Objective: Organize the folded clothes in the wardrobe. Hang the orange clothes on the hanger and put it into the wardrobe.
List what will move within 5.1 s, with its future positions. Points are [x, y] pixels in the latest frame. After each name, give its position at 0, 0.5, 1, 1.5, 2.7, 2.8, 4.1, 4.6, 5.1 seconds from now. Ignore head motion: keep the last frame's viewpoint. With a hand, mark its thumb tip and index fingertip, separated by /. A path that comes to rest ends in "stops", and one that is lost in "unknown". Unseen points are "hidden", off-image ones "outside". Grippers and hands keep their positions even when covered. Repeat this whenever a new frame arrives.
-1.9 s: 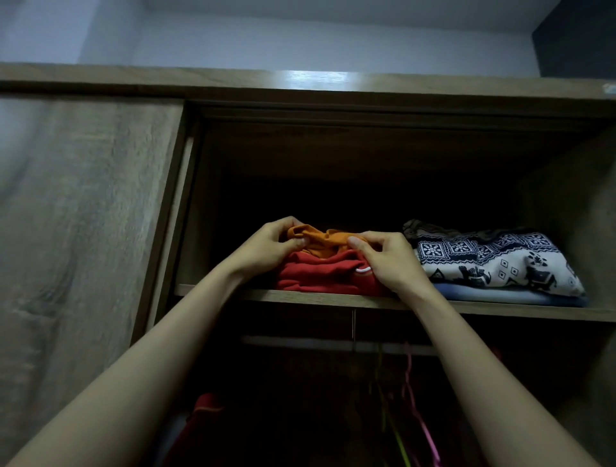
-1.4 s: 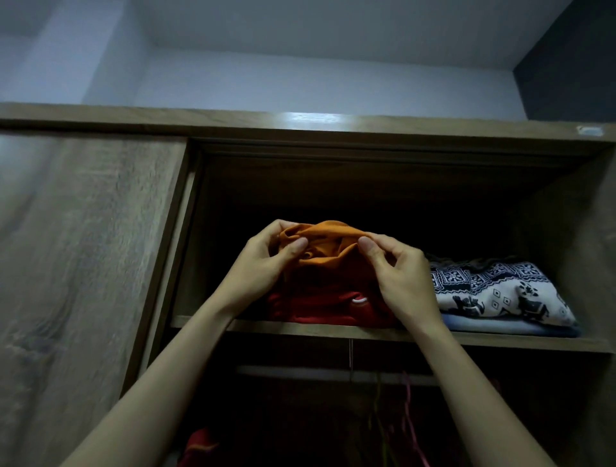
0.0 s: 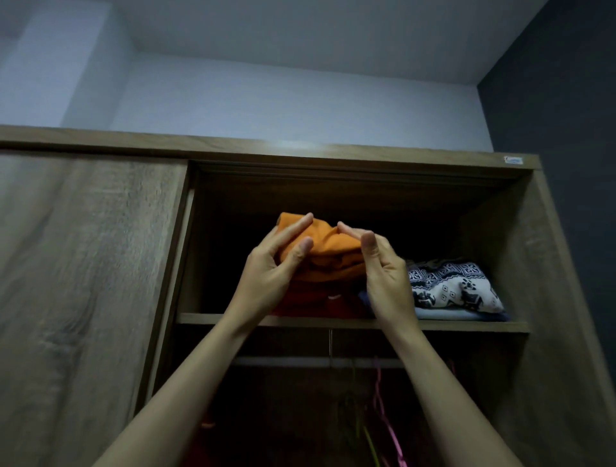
orange T-shirt: [325, 248] outside outside outside outside outside outside hidden hidden
left hand: [309, 242]/[313, 215] outside/[452, 402] outside outside outside outside outside outside outside
right hand: [366, 231]/[338, 225] outside/[527, 425] outside outside outside outside outside outside outside

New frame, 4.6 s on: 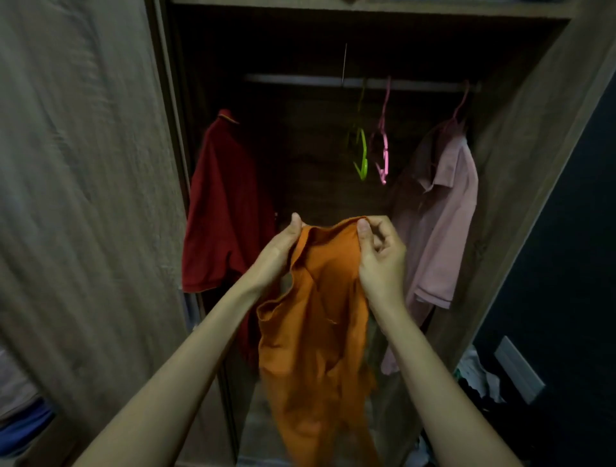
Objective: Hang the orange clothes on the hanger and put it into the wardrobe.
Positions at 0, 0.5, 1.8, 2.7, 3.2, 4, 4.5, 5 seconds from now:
orange T-shirt: [318, 332] [330, 342] [325, 311] [246, 263] [259, 285] [250, 317] [281, 329] [313, 329]
green plastic hanger: [361, 144] [361, 144] [361, 144] [353, 125] [331, 166] [343, 285] [323, 283] [368, 264]
left hand: [309, 215]/[328, 241] [311, 272]/[314, 261] [260, 238]/[277, 190] [240, 206]/[243, 169] [251, 223]/[254, 184] [235, 251]/[247, 217] [278, 255]/[304, 220] [321, 221]/[328, 201]
right hand: [363, 220]/[354, 230] [379, 216]/[372, 230] [380, 215]/[371, 222] [356, 131]/[355, 135] [352, 179]/[348, 172] [423, 317]/[392, 302] [390, 314]/[363, 296] [442, 297]/[404, 280]

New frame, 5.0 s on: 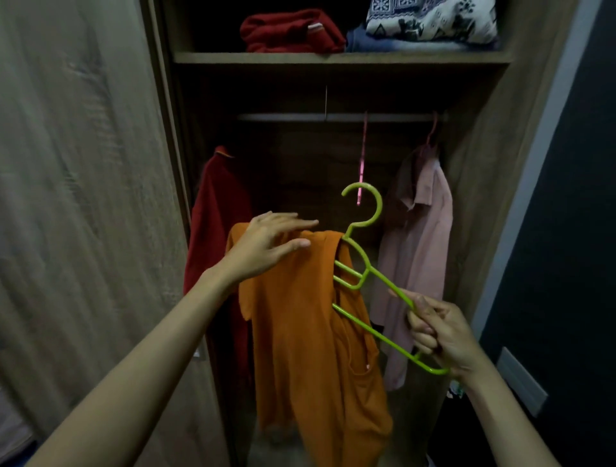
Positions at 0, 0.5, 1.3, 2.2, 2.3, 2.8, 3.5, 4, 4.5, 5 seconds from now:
orange T-shirt: [308, 342] [273, 328] [279, 343] [307, 332] [312, 340] [319, 345] [305, 286] [253, 239] [260, 230] [256, 235]
green plastic hanger: [354, 279] [327, 244] [287, 256] [310, 239] [319, 246] [326, 249] [328, 199] [280, 163] [287, 145] [283, 146]
left hand: [310, 243]/[316, 224] [279, 218]/[282, 212] [227, 241]/[229, 234] [257, 226]/[261, 221] [268, 228]/[271, 223] [258, 228]/[263, 232] [187, 191]/[158, 164] [178, 189]/[152, 159] stops
right hand: [418, 303]/[387, 292] [371, 281]/[372, 274] [370, 303]/[379, 298] [380, 244]/[372, 245] [367, 248]/[359, 250] [372, 254]/[373, 264] [355, 208]/[351, 220] [297, 160]/[282, 170] [286, 161]/[280, 170] [277, 177]/[281, 177]

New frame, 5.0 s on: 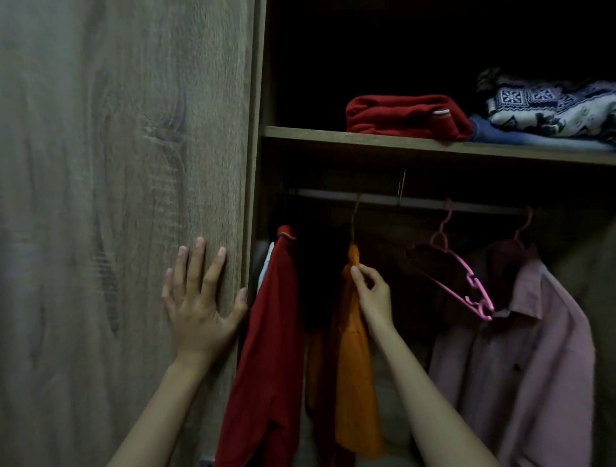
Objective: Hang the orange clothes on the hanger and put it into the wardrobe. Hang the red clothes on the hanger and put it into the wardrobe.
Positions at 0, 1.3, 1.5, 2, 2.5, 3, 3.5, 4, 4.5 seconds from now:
orange T-shirt: [350, 366] [409, 326] stops
red polo shirt with white trim: [408, 117] [408, 117] [408, 117] [405, 117] [447, 84] [504, 299] outside outside outside
left hand: [241, 284]/[216, 244] [337, 140]/[322, 104] [373, 106]/[351, 78] [384, 97]/[379, 111] [436, 41]/[426, 41] [479, 204]/[453, 222] [415, 424]/[396, 436] [401, 400]/[390, 403] [484, 455]/[468, 450]
right hand: [353, 269]/[352, 266] [477, 125]/[464, 114] [471, 98]/[474, 93] [439, 109]/[442, 96] [523, 32]/[496, 40] outside/[577, 236] [510, 438]/[505, 425] [525, 409]/[526, 429] [469, 372]/[485, 409]

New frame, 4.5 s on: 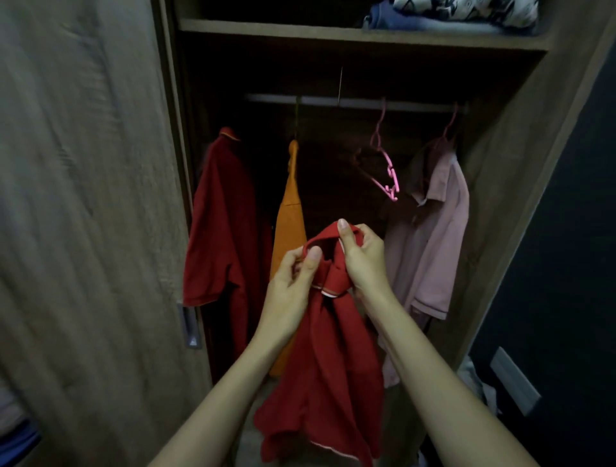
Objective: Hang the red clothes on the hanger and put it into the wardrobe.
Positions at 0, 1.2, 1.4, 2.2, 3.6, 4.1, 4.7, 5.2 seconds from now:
red polo shirt with white trim: [327, 356] [344, 346] [345, 337] [300, 292] [263, 321] [242, 347] [299, 347] [280, 317]
pink plastic hanger: [379, 168] [379, 168] [379, 168] [379, 168] [382, 205] [363, 277] [356, 250] [345, 222]
left hand: [316, 250]/[322, 259] [311, 250]/[305, 249] [308, 239]/[315, 248] [315, 174]/[308, 201] [267, 204]/[266, 210] [261, 213]/[257, 234] [327, 211]/[324, 201] [325, 191]/[320, 190]
right hand: [340, 220]/[343, 240] [377, 225]/[380, 253] [378, 224]/[380, 250] [390, 164]/[401, 157] [437, 234]/[422, 230] [439, 299]/[421, 298] [442, 283]/[409, 273] [445, 234]/[457, 220]

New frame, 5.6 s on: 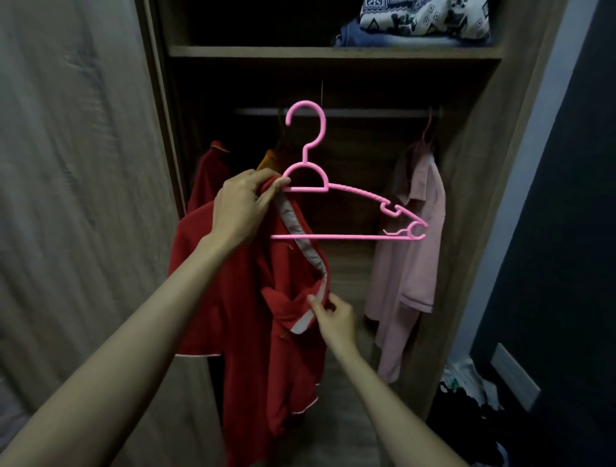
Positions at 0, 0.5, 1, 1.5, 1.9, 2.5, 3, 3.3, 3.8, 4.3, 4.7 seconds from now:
red polo shirt with white trim: [258, 313] [266, 326] [292, 323] [292, 308] [297, 317] [307, 322] [324, 324] [371, 332] [406, 309] [325, 261] [317, 243]
pink plastic hanger: [308, 204] [273, 217] [274, 231] [278, 209] [291, 219] [308, 225] [335, 225] [376, 222] [386, 196] [334, 153] [323, 137]
left hand: [286, 179]/[284, 180] [247, 195]/[243, 209] [250, 213]/[257, 201] [261, 195]/[264, 186] [274, 199]/[279, 191] [296, 204]/[301, 194] [299, 204]/[299, 204] [320, 200]/[327, 194] [247, 192]/[243, 164] [200, 162]/[165, 124] [186, 157]/[151, 126]
right hand: [308, 297]/[311, 302] [353, 271]/[353, 280] [378, 238]/[370, 240] [370, 209]/[374, 190] [357, 210]/[357, 224] [348, 221]/[342, 218] [368, 234]/[363, 229] [450, 241]/[439, 249] [431, 226]/[424, 230] [343, 182]/[341, 190] [327, 159]/[328, 167]

